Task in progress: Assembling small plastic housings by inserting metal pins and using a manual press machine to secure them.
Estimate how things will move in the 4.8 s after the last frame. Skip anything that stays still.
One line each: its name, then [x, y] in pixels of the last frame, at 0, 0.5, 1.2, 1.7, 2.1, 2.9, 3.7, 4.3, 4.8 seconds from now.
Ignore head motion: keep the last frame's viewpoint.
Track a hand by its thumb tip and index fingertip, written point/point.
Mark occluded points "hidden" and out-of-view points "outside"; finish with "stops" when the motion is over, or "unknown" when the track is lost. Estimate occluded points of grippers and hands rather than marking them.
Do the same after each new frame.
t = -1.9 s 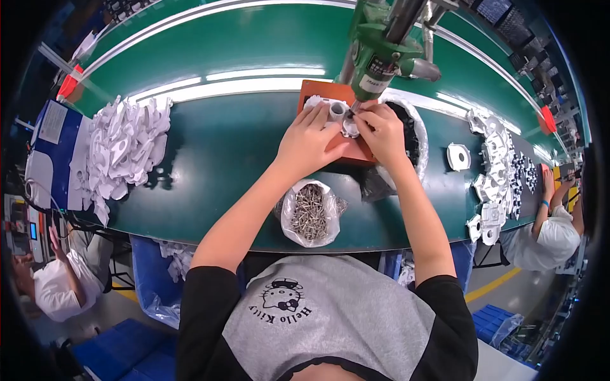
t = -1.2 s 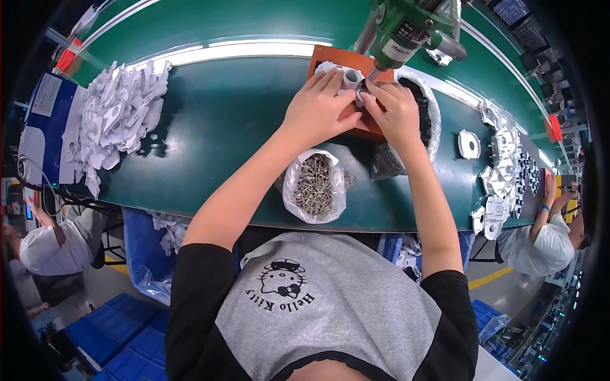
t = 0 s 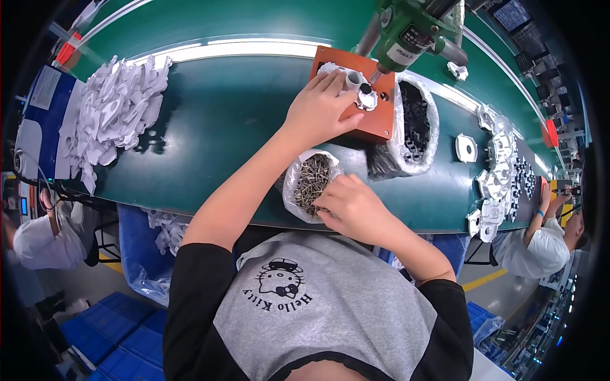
white plastic housing: [351, 82] [352, 83] [351, 81] [351, 80] [349, 79] [325, 68] [306, 106] [104, 36] outside
white plastic base plate: [466, 149] [466, 149] [466, 149] [466, 149] [466, 149] [466, 149] [466, 149] [462, 160] [450, 165]
small metal pin: hidden [329, 176] [372, 83] [370, 87] [366, 87] hidden hidden hidden hidden
metal press lever: [459, 21] [459, 21] [459, 21] [459, 21] [459, 21] [458, 108] hidden hidden hidden
right hand: [323, 214]/[320, 204] [338, 184]/[332, 176] [375, 83]/[376, 74] [373, 91]/[372, 84] [413, 83]/[405, 74] [377, 233]/[401, 219] [483, 121]/[486, 106] [455, 157]/[467, 149] [455, 161]/[463, 156]

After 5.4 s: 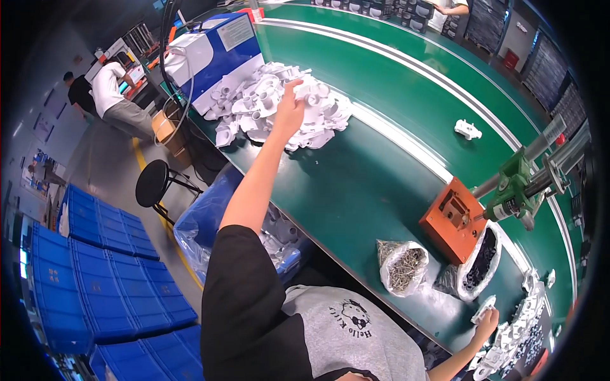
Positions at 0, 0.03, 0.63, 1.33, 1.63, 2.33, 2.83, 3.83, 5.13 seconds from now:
white plastic housing: [309, 92] [313, 92] [448, 248] [457, 256] [457, 229] [458, 208] [454, 199] [457, 213] [458, 211]
white plastic base plate: [484, 309] [485, 308] [445, 268] [445, 269] [458, 236] hidden hidden hidden hidden
small black plastic cap: hidden hidden hidden hidden hidden hidden hidden [472, 231] [465, 220]
left hand: [299, 99]/[299, 86] [303, 98]/[303, 85] [445, 255]/[450, 238] [450, 257]/[448, 246] [441, 239]/[443, 231] [451, 217]/[454, 214] [442, 208]/[445, 205] [448, 226]/[450, 219] [450, 224]/[455, 217]
right hand: [488, 308]/[487, 306] [489, 309]/[487, 307] [454, 258]/[457, 245] [458, 266]/[461, 254] [469, 266]/[470, 259] [466, 270]/[472, 270] [468, 276]/[476, 269] [473, 236]/[475, 233] [415, 262]/[416, 255]

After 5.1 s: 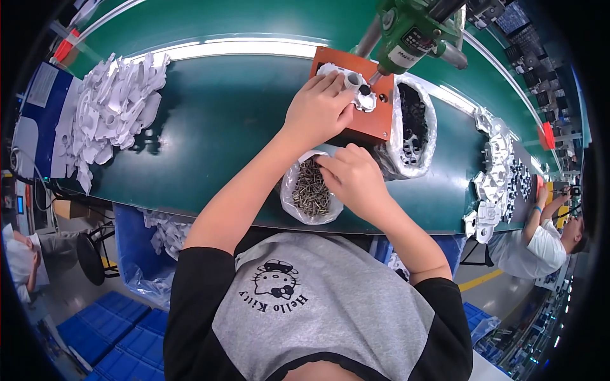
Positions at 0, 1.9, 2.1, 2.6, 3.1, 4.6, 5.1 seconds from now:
small metal pin: hidden hidden [310, 162] [365, 125] [373, 85] [362, 87] hidden
right hand: [326, 171]/[322, 163] [316, 161]/[319, 159] [315, 161]/[317, 161] [374, 127]/[366, 125] [377, 85]/[376, 80] outside [542, 114]/[536, 112]

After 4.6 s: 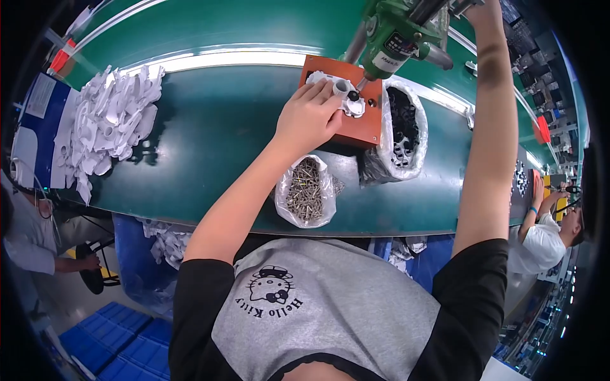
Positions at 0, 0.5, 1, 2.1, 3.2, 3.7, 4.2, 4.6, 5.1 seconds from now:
white plastic housing: [338, 92] [340, 92] [344, 94] [282, 26] outside stops
white plastic housing: hidden hidden hidden hidden [258, 64] [237, 44] [304, 175] [334, 197] [342, 182]
white plastic base plate: hidden hidden hidden [449, 195] [437, 182] [437, 183] [329, 167] [364, 142] [364, 143]
metal press lever: [446, 21] [460, 28] [482, 41] hidden [451, 23] stops
left hand: [339, 108]/[338, 100] [340, 110]/[339, 102] [343, 109]/[344, 98] [303, 27]/[277, 19] [255, 42]/[266, 48] [225, 32]/[234, 28] [310, 143]/[333, 145] [329, 166]/[345, 161] [350, 185]/[342, 148]
right hand: outside [528, 111]/[523, 110] unknown

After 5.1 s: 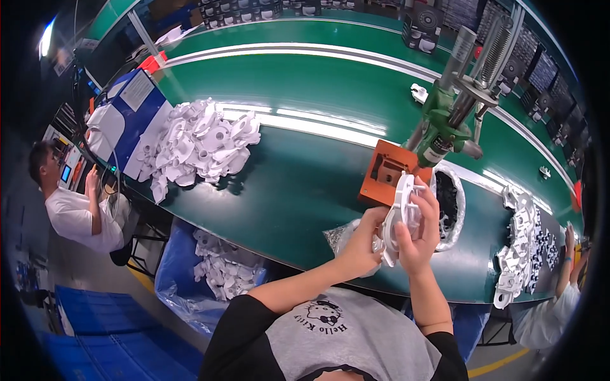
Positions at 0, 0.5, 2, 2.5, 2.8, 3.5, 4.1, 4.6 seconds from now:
white plastic housing: [386, 240] [378, 222] [396, 174] stops
white plastic base plate: [405, 210] [386, 221] hidden hidden hidden hidden hidden hidden
small metal pin: hidden hidden hidden hidden hidden hidden [373, 227] [412, 173]
left hand: [392, 242]/[390, 214] [375, 225]/[381, 203] [384, 183]/[387, 175] [390, 183]/[391, 176] stops
right hand: [396, 224]/[411, 195] [388, 242]/[390, 220] [439, 210]/[440, 208] [415, 176]/[417, 174] [408, 181]/[410, 179] [373, 240]/[371, 235] [380, 231]/[380, 226] [413, 175]/[415, 173]

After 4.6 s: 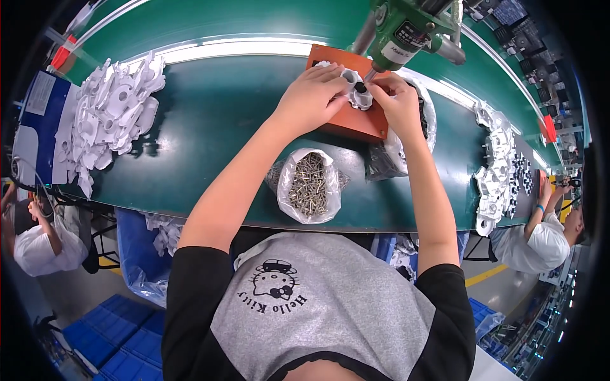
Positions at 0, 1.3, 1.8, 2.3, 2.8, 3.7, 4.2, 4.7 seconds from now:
white plastic housing: [351, 84] [359, 64] [365, 68] [393, 93] outside outside stops
white plastic housing: hidden hidden hidden hidden hidden [149, 76] [197, 97] [342, 142]
white plastic base plate: hidden hidden hidden hidden hidden [487, 195] [468, 156] [352, 164]
small metal pin: [367, 83] [348, 75] hidden hidden hidden hidden hidden hidden
metal press lever: [457, 19] [427, 1] [464, 112] [458, 20] [458, 9] stops
left hand: [343, 97]/[341, 89] [336, 86]/[334, 79] [346, 96]/[344, 86] [331, 100]/[326, 63] [299, 24]/[287, 17] [163, 96]/[157, 94] [175, 92]/[175, 76] [333, 133]/[348, 130]
right hand: [369, 85]/[371, 83] outside [421, 242]/[442, 230] outside [467, 204]/[493, 198] [481, 192]/[498, 198] [458, 166]/[483, 155] [343, 200]/[365, 130]

